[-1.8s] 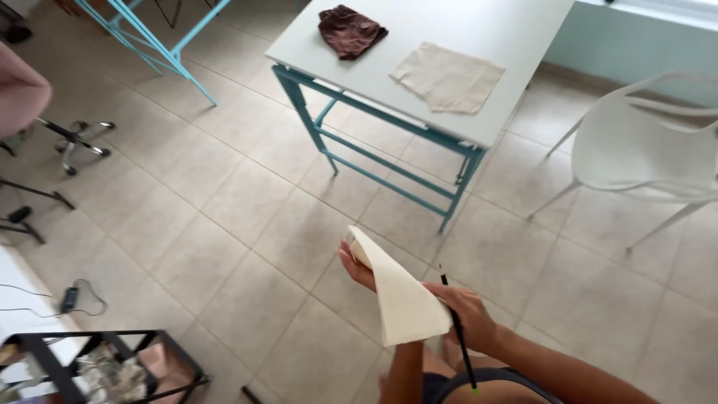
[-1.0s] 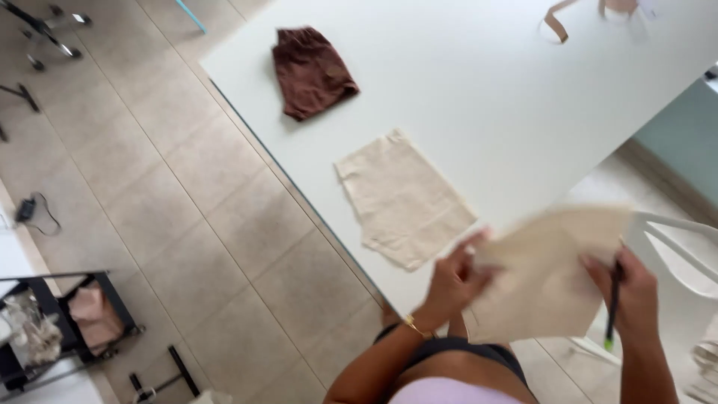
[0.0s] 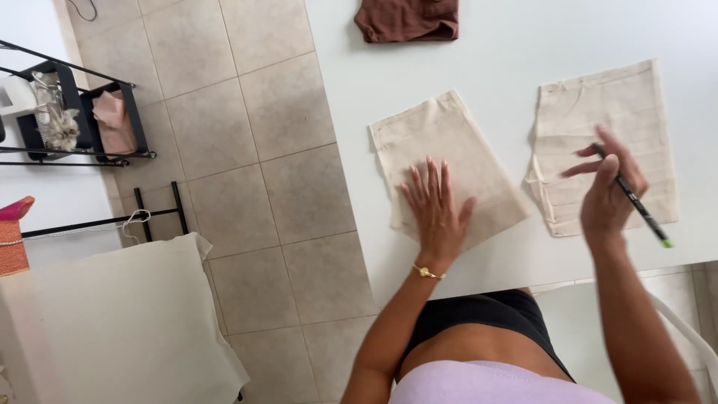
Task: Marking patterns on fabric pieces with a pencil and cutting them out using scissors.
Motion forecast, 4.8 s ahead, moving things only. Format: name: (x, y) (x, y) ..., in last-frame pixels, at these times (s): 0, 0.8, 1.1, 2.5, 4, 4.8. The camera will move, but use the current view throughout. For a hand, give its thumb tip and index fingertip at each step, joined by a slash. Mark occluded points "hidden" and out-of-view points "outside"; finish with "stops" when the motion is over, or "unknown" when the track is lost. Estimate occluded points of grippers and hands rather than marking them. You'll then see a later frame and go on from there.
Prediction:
black pencil with green end: (630, 194) (474, 168) (473, 170) (478, 171) (479, 168) (483, 166)
left hand: (465, 196)/(454, 165) (413, 156)/(417, 128) stops
right hand: (591, 159)/(587, 140) (430, 156)/(437, 154) (430, 159)/(436, 157) (434, 159)/(440, 158) (440, 155)/(443, 154) (448, 155)/(443, 153)

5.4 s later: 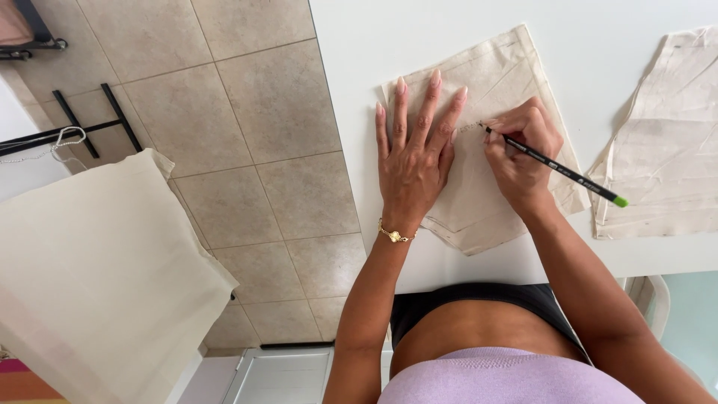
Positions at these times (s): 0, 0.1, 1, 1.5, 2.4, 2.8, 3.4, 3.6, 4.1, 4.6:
black pencil with green end: (553, 164) (551, 170) (648, 274) (619, 227) (541, 147) (545, 144) (546, 149) stops
smaller cream fabric pattern piece: (485, 141) (485, 141) (561, 150) (482, 143) (488, 136) stops
left hand: (450, 129)/(462, 95) (453, 129)/(463, 95) (572, 167)/(554, 145) (427, 150)/(442, 122) (458, 148)/(457, 105) stops
right hand: (500, 133)/(499, 136) (505, 132)/(503, 135) (626, 220)/(650, 226) (567, 203)/(526, 175) (471, 128)/(483, 128) (475, 127)/(487, 126) (477, 125)/(489, 126) stops

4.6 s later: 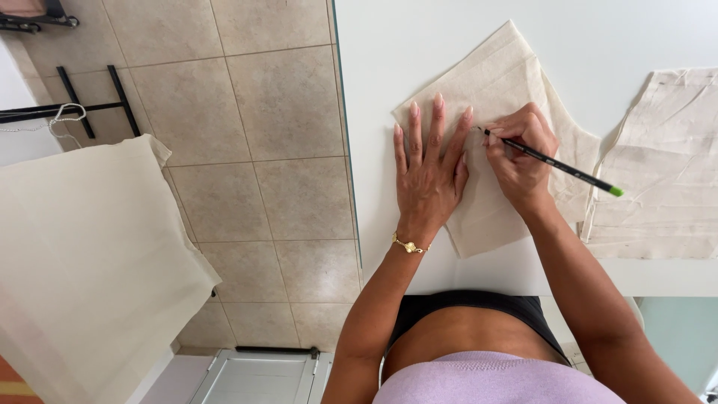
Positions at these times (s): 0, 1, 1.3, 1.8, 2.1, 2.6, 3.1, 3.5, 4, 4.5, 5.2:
black pencil with green end: (550, 160) (549, 162) (552, 159) (552, 159) (557, 161) outside outside outside outside outside outside
left hand: (467, 152)/(473, 113) (468, 152)/(473, 113) (469, 152)/(474, 112) (469, 152)/(474, 112) (471, 155)/(478, 115) (589, 158)/(631, 119) (673, 158)/(716, 120) (673, 157)/outside (677, 157)/outside (678, 159)/outside (672, 154)/outside
right hand: (489, 131)/(499, 134) (493, 130)/(503, 133) (497, 129)/(508, 133) (498, 129)/(507, 133) (511, 126)/(520, 131) outside (691, 153)/(700, 158) (689, 155)/(698, 159) (694, 155)/(702, 161) (698, 154)/(707, 162) (692, 155)/(700, 160)

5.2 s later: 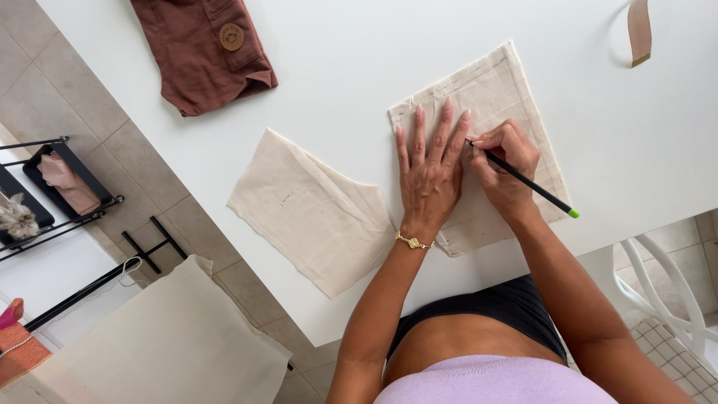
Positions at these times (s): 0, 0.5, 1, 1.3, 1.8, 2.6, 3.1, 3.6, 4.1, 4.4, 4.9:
black pencil with green end: (522, 177) (524, 176) (521, 178) (520, 179) (526, 177) (528, 176) (536, 173) (537, 171) (526, 179) (568, 194) (549, 194)
larger cream fabric pattern piece: (478, 149) (478, 149) (478, 149) (478, 149) (478, 149) (478, 149) (478, 149) (478, 149) (478, 149) (478, 149) (500, 117)
left hand: (460, 149)/(471, 115) (460, 149)/(470, 115) (459, 149)/(470, 115) (459, 149)/(470, 115) (459, 150)/(470, 115) (459, 150)/(469, 115) (458, 149)/(470, 114) (457, 150)/(469, 115) (457, 151)/(469, 116) (435, 167)/(427, 132) (454, 182)/(431, 146)
right hand: (476, 143)/(482, 145) (478, 143)/(484, 146) (481, 142)/(487, 145) (482, 142)/(487, 146) (485, 140)/(491, 145) (488, 138)/(495, 143) (490, 137)/(497, 142) (490, 137)/(497, 142) (494, 135)/(500, 141) (591, 147)/(585, 132) (539, 156)/(542, 126)

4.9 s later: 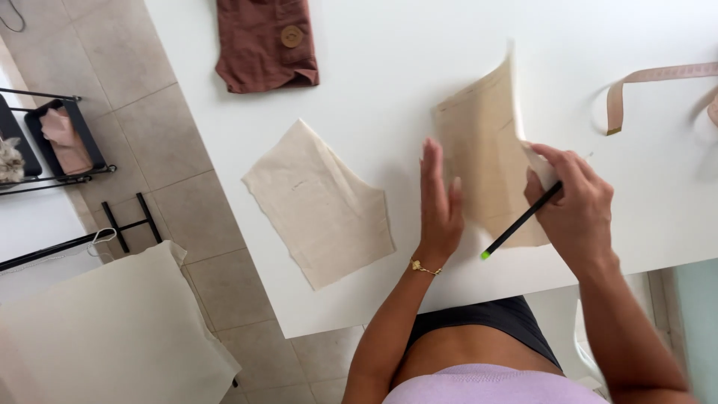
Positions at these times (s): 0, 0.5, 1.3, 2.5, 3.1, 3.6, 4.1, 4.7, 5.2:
black pencil with green end: (532, 210) (445, 266) (476, 183) (479, 186) (480, 186) (479, 188) (479, 190) (483, 188) (484, 186)
larger cream fabric pattern piece: (499, 146) (439, 172) stops
left hand: (455, 185)/(441, 149) (374, 195)/(365, 169) (425, 186)/(407, 150) (419, 183)/(415, 151) stops
right hand: (529, 176)/(535, 151) (429, 239)/(431, 213) (430, 170)/(436, 168) (433, 170)/(437, 170) (437, 168)/(442, 168) (438, 169)/(442, 169) (439, 168)/(443, 168) stops

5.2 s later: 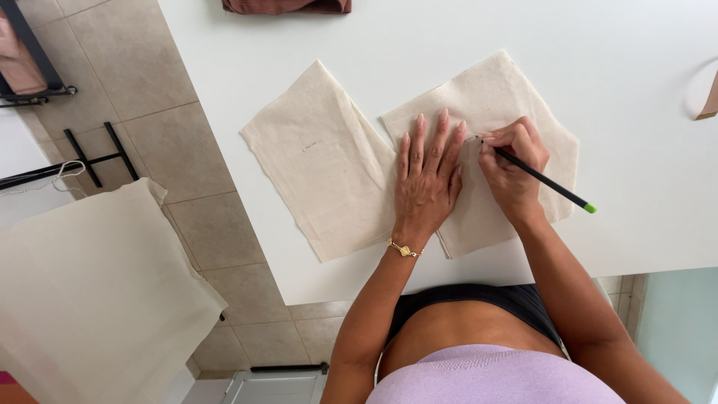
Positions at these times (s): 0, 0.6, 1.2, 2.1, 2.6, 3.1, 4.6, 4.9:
black pencil with green end: (535, 174) (538, 174) (537, 176) (541, 185) (547, 173) (422, 168) (522, 245) (679, 286)
larger cream fabric pattern piece: (486, 151) (486, 151) (486, 151) (486, 151) (486, 151) (486, 151) (505, 139) (585, 177)
smaller cream fabric pattern piece: (320, 165) (320, 165) (320, 165) (320, 165) (320, 165) (338, 172) (284, 225) (377, 185)
left hand: (461, 163)/(466, 125) (462, 163)/(466, 125) (462, 164)/(466, 125) (462, 164)/(466, 125) (460, 165)/(461, 127) (334, 195)/(307, 171) (333, 250)/(274, 188) (437, 198)/(381, 155)
right hand: (486, 142)/(494, 144) (489, 140)/(497, 143) (489, 140)/(497, 143) (489, 145)/(497, 151) (503, 139)/(510, 143) (378, 156)/(390, 149) (520, 222)/(514, 215) (654, 220)/(667, 211)

